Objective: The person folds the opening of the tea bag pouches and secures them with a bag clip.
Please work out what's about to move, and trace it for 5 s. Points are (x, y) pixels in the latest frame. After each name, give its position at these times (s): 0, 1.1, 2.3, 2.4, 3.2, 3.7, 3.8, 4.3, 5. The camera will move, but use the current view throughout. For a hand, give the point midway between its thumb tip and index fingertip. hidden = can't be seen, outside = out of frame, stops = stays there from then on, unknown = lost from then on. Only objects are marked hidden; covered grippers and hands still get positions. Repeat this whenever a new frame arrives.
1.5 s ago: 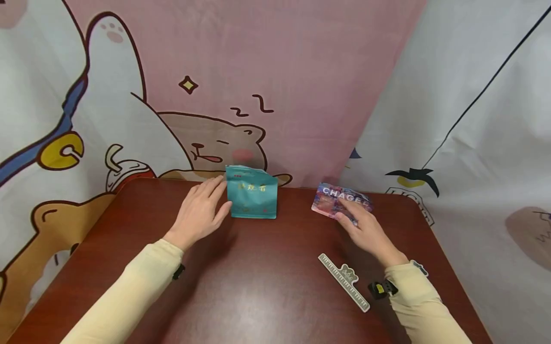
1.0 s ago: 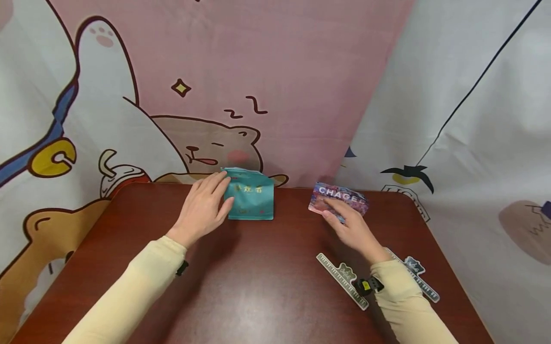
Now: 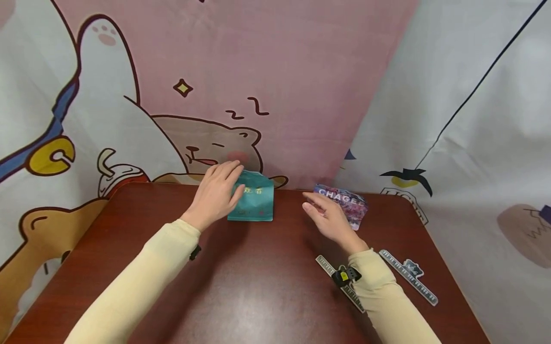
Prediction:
left hand: (249, 175) (256, 172) (262, 177) stops
right hand: (310, 201) (292, 192) (282, 187) (281, 186) stops

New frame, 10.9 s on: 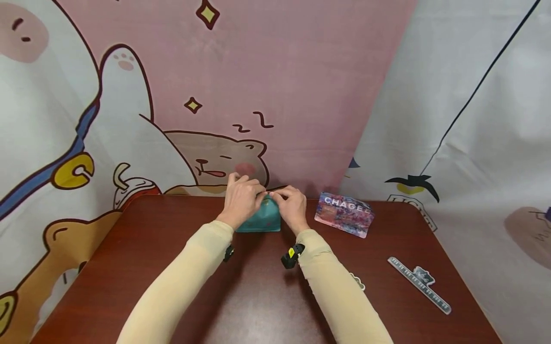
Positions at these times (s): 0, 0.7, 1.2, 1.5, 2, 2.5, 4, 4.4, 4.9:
left hand: (271, 191) (267, 189) (266, 190) (266, 189) (265, 189) (264, 190) (262, 189) stops

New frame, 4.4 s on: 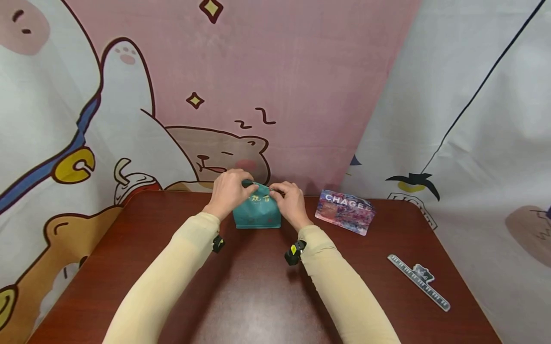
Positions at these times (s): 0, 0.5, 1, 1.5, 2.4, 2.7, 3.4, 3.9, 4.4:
right hand: (275, 190) (276, 191) (282, 192) (290, 199) (308, 212) (315, 218) (332, 234) (343, 245) (353, 259)

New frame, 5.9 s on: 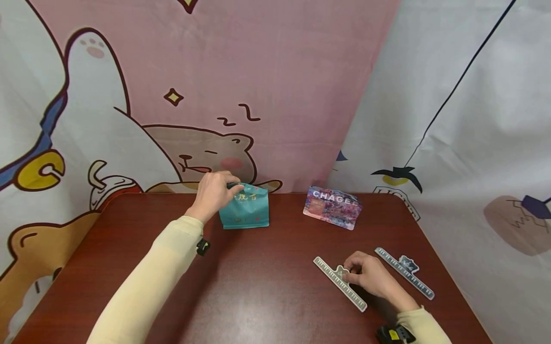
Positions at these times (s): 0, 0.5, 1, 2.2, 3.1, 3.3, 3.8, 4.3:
white piano-key bag clip: (341, 281) (341, 280) (341, 279) (332, 256) (330, 239) (329, 237) (325, 232) (318, 225)
right hand: (350, 277) (349, 276) (349, 274) (339, 251) (337, 234) (335, 232) (331, 228) (324, 222)

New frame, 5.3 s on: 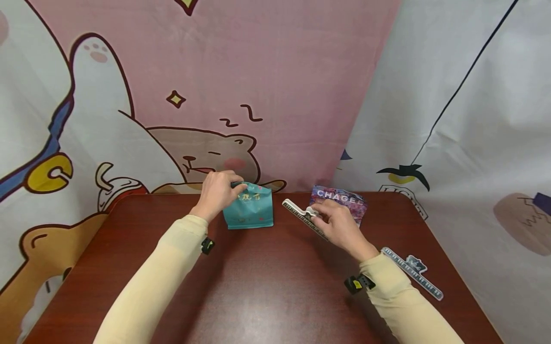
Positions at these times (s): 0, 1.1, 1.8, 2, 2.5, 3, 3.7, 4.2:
white piano-key bag clip: (307, 219) (298, 208) (294, 202) (293, 201) (292, 199) (289, 199) (287, 197) (285, 195)
right hand: (317, 214) (308, 204) (303, 197) (301, 196) (300, 192) (297, 191) (296, 190) (293, 188)

